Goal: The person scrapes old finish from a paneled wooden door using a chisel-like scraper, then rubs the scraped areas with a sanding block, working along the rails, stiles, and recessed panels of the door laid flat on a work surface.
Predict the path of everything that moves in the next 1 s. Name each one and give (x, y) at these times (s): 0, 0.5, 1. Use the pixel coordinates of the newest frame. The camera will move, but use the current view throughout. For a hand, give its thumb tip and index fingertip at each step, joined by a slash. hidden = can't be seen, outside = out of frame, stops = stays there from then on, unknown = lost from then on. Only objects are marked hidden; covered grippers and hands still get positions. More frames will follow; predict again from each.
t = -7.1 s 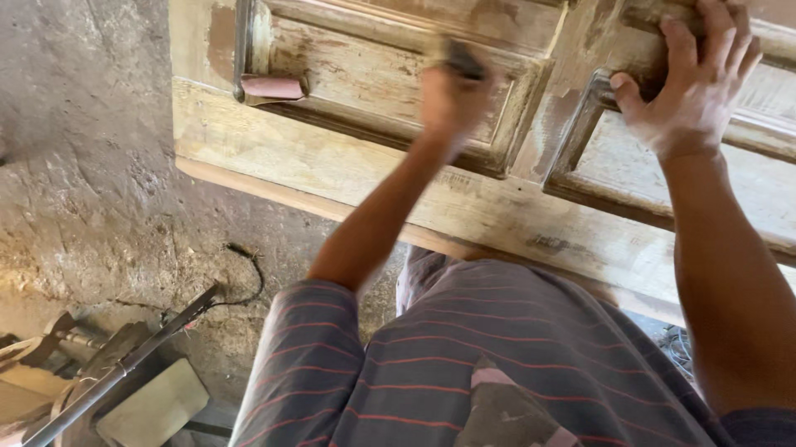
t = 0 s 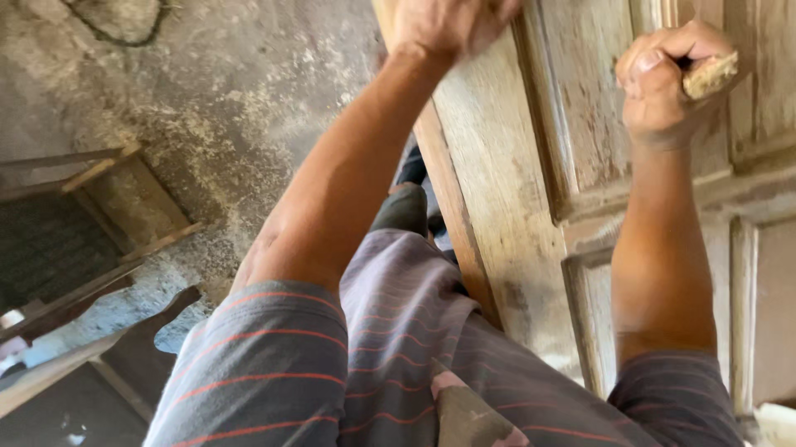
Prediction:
chisel-like scraper with wooden handle: (696, 72) (676, 51) (625, 180)
right hand: (642, 39)/(645, 58) (644, 35)/(642, 59) (602, 153)/(619, 158)

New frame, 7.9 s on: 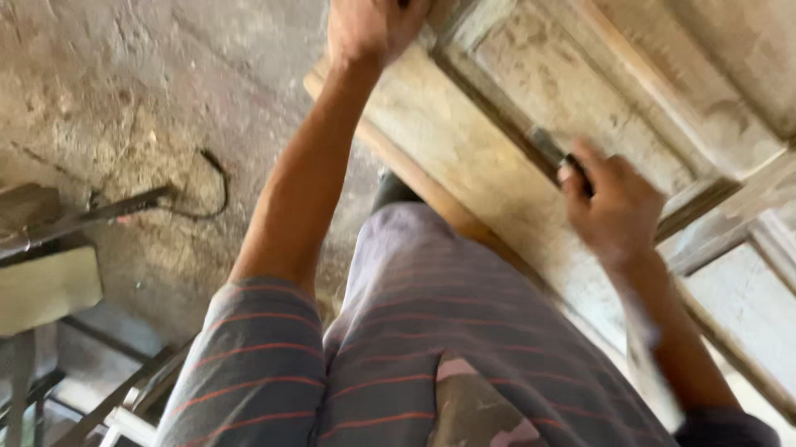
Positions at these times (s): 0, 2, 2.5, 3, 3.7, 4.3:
chisel-like scraper with wooden handle: (567, 165) (505, 115) (516, 122) (480, 91) (606, 212) (593, 202)
pink sanding block: hidden hidden hidden hidden outside (425, 23)
right hand: (560, 166)/(564, 147) (506, 117)/(501, 103) (510, 118)/(504, 104) (489, 100)/(485, 87) (606, 211)/(609, 197) (576, 186)/(573, 174)

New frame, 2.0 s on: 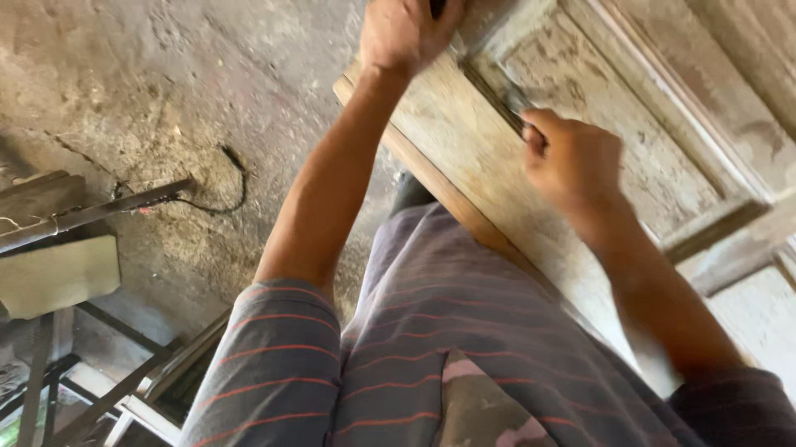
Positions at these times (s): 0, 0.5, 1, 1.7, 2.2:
chisel-like scraper with wooden handle: (530, 127) (540, 134) (506, 102) (627, 228) (614, 217)
pink sanding block: hidden hidden hidden outside (455, 34)
left hand: outside/(434, 1) outside outside outside (462, 56)/(430, 24)
right hand: (531, 129)/(526, 114) (534, 130)/(529, 116) (514, 111)/(511, 98) (627, 226)/(631, 213) (598, 201)/(595, 188)

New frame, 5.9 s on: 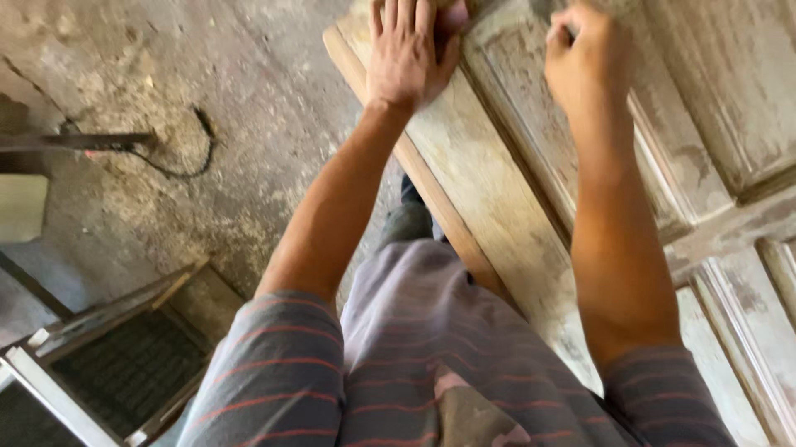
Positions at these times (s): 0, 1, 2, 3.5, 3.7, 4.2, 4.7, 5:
chisel-like scraper with wooden handle: (563, 29) hidden (604, 35) (574, 24) outside (580, 46) (549, 123) (527, 62)
pink sanding block: hidden (454, 19) (454, 15) (458, 16) (460, 15) (460, 15) (448, 36) (424, 30)
right hand: (574, 50)/(571, 43) (588, 16)/(579, 22) (593, 46)/(601, 19) (579, 32)/(571, 5) (582, 33)/(574, 9) (582, 58)/(581, 36) (540, 139)/(558, 106) (515, 81)/(531, 58)

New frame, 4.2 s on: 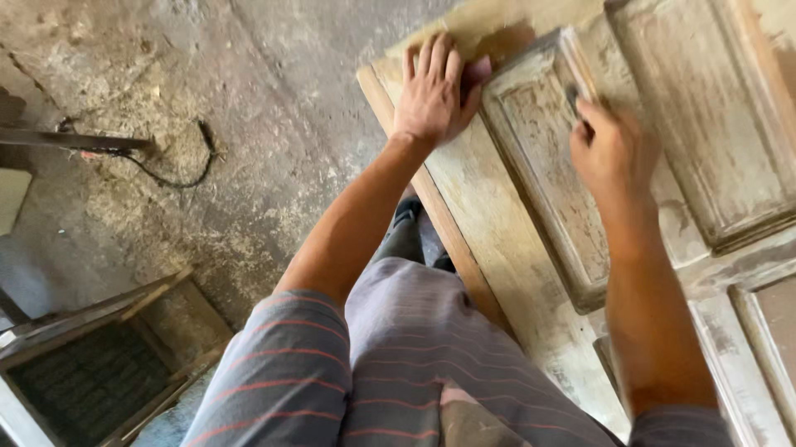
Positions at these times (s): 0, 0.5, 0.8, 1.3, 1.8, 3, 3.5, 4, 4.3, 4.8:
chisel-like scraper with wooden handle: (580, 110) (550, 173) (534, 118) (527, 108) (543, 101) (546, 96) (543, 99) (523, 114) (516, 116) (545, 112)
pink sanding block: (476, 72) (466, 88) (445, 81) (480, 76) stops
left hand: (476, 88)/(453, 51) (471, 107)/(460, 71) (450, 99)/(449, 59) (480, 102)/(488, 19) (484, 104)/(492, 20) (487, 107)/(494, 22) (487, 105)/(494, 21) (489, 107)/(495, 22) (490, 102)/(497, 14) (484, 101)/(492, 19)
right hand: (581, 120)/(580, 102) (540, 186)/(559, 159) (522, 133)/(538, 116) (506, 122)/(527, 108) (516, 123)/(531, 115) (506, 126)/(533, 111) (510, 121)/(534, 106) (499, 133)/(528, 118) (498, 124)/(532, 105) (532, 127)/(547, 118)

